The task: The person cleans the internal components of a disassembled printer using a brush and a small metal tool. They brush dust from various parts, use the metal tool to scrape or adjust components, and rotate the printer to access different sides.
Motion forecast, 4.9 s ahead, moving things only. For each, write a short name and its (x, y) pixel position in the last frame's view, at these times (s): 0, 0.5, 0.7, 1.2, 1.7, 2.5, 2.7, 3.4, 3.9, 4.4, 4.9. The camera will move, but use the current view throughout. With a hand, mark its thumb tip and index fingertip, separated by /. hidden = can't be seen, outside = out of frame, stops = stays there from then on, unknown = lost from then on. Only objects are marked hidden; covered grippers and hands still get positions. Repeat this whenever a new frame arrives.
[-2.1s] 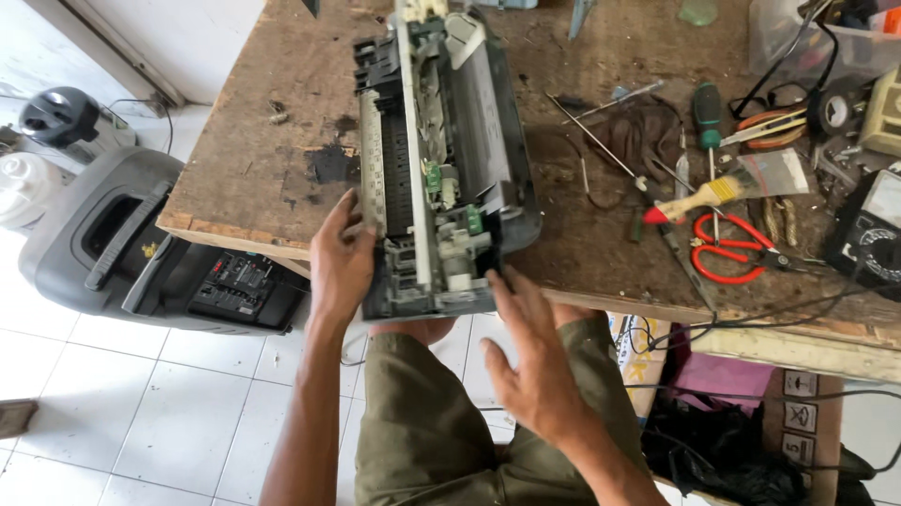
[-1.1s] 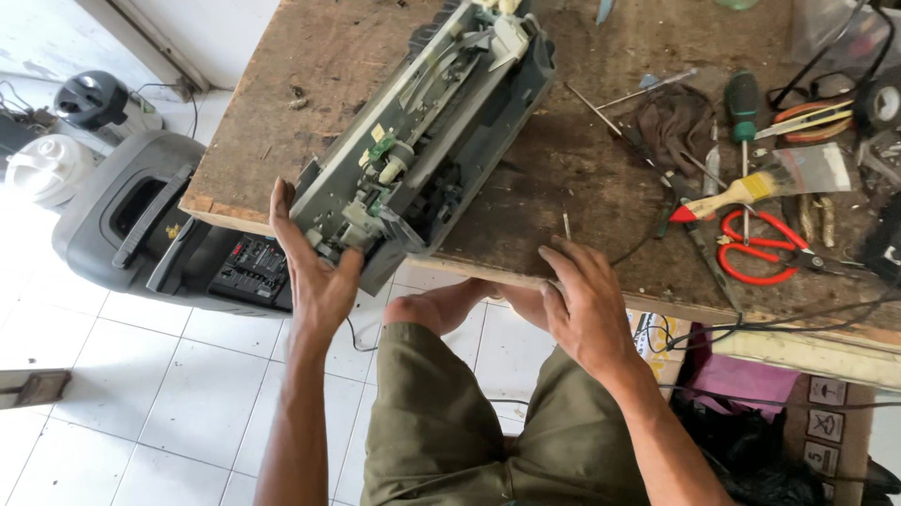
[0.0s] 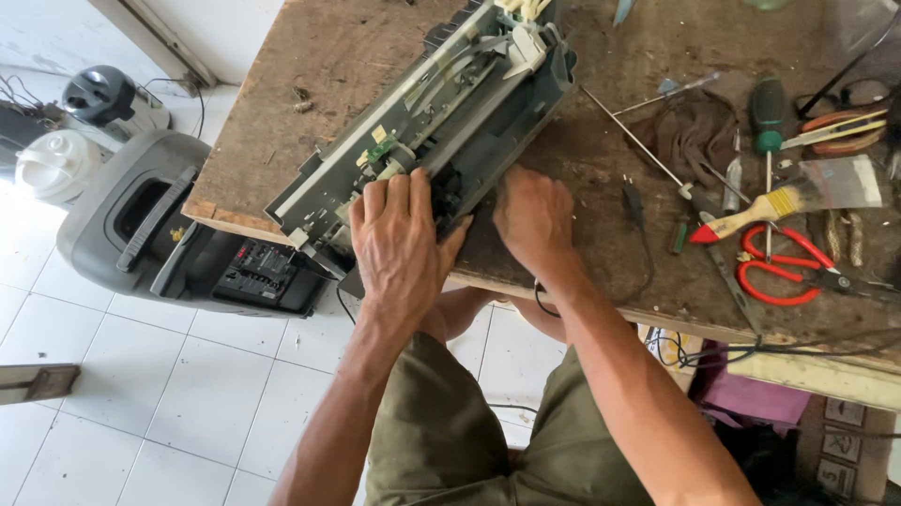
paintbrush with red-tipped handle: (760, 211) (760, 211) (760, 211) (760, 211) (760, 211) (756, 227) (773, 229) (410, 241) (494, 175) (557, 114) (531, 119)
short black cable with metal tip: (633, 288) (598, 309) (599, 318) (627, 228) (669, 96) stops
left hand: (467, 228)/(422, 178) (462, 238)/(423, 195) (464, 239)/(423, 194) (468, 229)/(426, 168) (407, 213)/(386, 206) (432, 265)/(376, 195) (430, 269)/(378, 196) (427, 267)/(380, 196) (428, 276)/(380, 196) stops
right hand: (506, 194)/(507, 200) (520, 186)/(519, 199) (507, 206)/(509, 215) outside/(780, 23) (691, 222)/(725, 189) (705, 243)/(716, 216) (826, 207)/(818, 186) (438, 203)/(441, 201) (526, 129)/(529, 130) (587, 75)/(593, 86) (555, 85)/(554, 101)

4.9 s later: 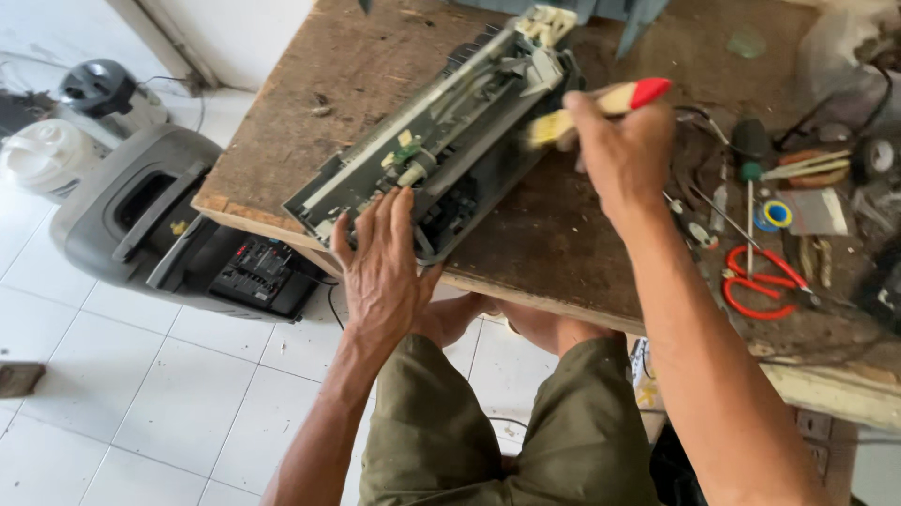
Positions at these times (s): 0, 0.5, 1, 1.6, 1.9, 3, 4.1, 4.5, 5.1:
paintbrush with red-tipped handle: (584, 114) (616, 85) (589, 150) (534, 195) (500, 153) (563, 69) (688, 120) (615, 161) (556, 172)
left hand: (433, 275)/(407, 197) (432, 276)/(406, 196) (442, 279)/(402, 195) (449, 249)/(409, 192) (434, 216)/(411, 207) (372, 211)/(368, 191) (372, 211)/(370, 195) (377, 207)/(370, 193) (379, 209)/(368, 189)
right hand: (573, 100)/(571, 114) (610, 72)/(612, 79) (577, 135)/(578, 146) (503, 193)/(500, 190) (460, 158)/(476, 191) (537, 92)/(548, 102) (637, 103)/(629, 122) (542, 170)/(544, 153) (509, 175)/(518, 170)

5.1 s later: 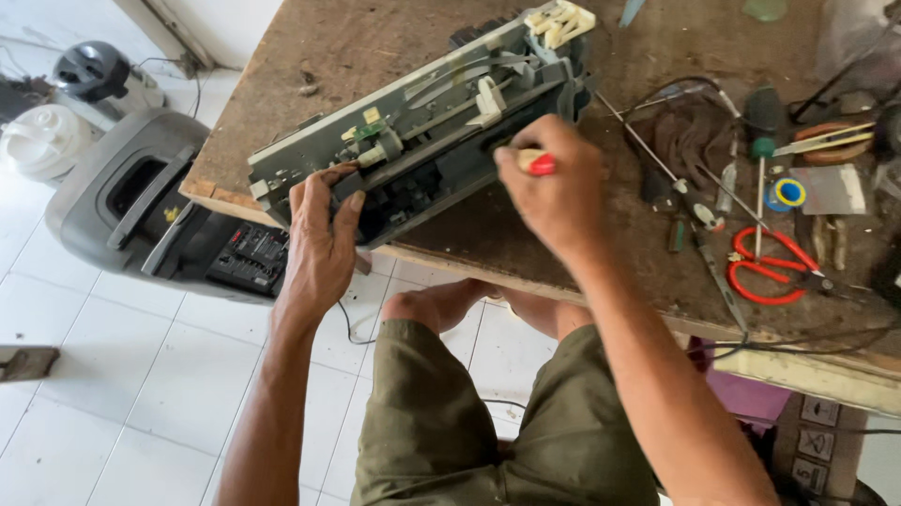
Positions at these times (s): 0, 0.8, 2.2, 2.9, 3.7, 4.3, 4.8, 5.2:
paintbrush with red-tipped handle: (524, 159) (443, 212) (673, 146) (653, 64) (605, 197) (635, 194) (578, 199) (633, 219)
left hand: (362, 195)/(350, 173) (340, 187)/(355, 171) (369, 216)/(352, 171) (386, 213)/(321, 163) (342, 175)/(283, 123) (497, 252)/(490, 179) (504, 251)/(483, 179) (505, 242)/(481, 172)
right hand: (501, 157)/(511, 151) (410, 209)/(417, 198) (661, 142)/(670, 129) (637, 60)/(637, 45) (587, 210)/(590, 175) (651, 210)/(643, 189) (573, 198)/(569, 186) (649, 243)/(640, 216)

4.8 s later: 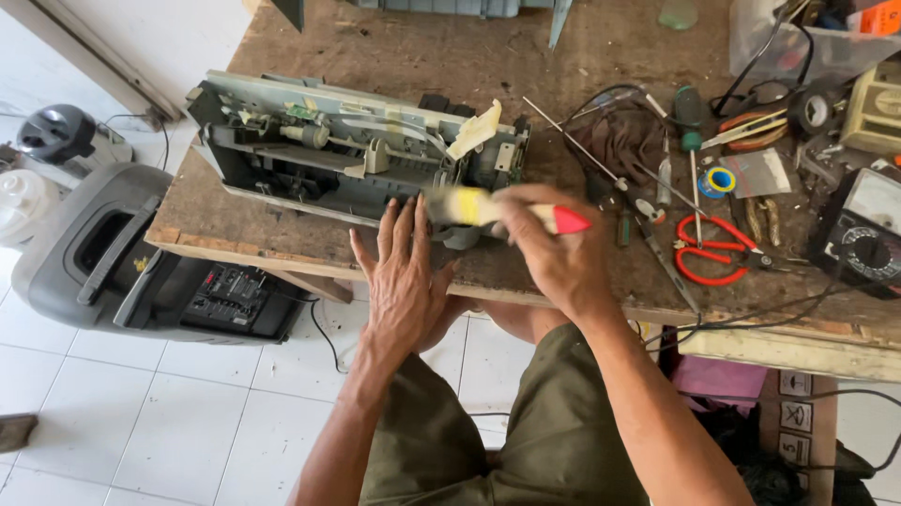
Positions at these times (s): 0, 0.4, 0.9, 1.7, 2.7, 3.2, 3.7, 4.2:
disassembled grey printer: (359, 159) (354, 160) (366, 157) stops
paintbrush with red-tipped handle: (500, 211) (555, 224) (581, 232) (574, 233) stops
left hand: (456, 267)/(424, 201) (450, 259)/(417, 195) (479, 155)/(469, 133) (482, 175)/(488, 165) (515, 172)/(510, 140) (515, 176)/(509, 139) (504, 177)/(506, 143) (485, 173)/(490, 146)
right hand: (494, 210)/(491, 200) (571, 245)/(562, 221) (568, 238)/(568, 224) (556, 239)/(564, 224) stops

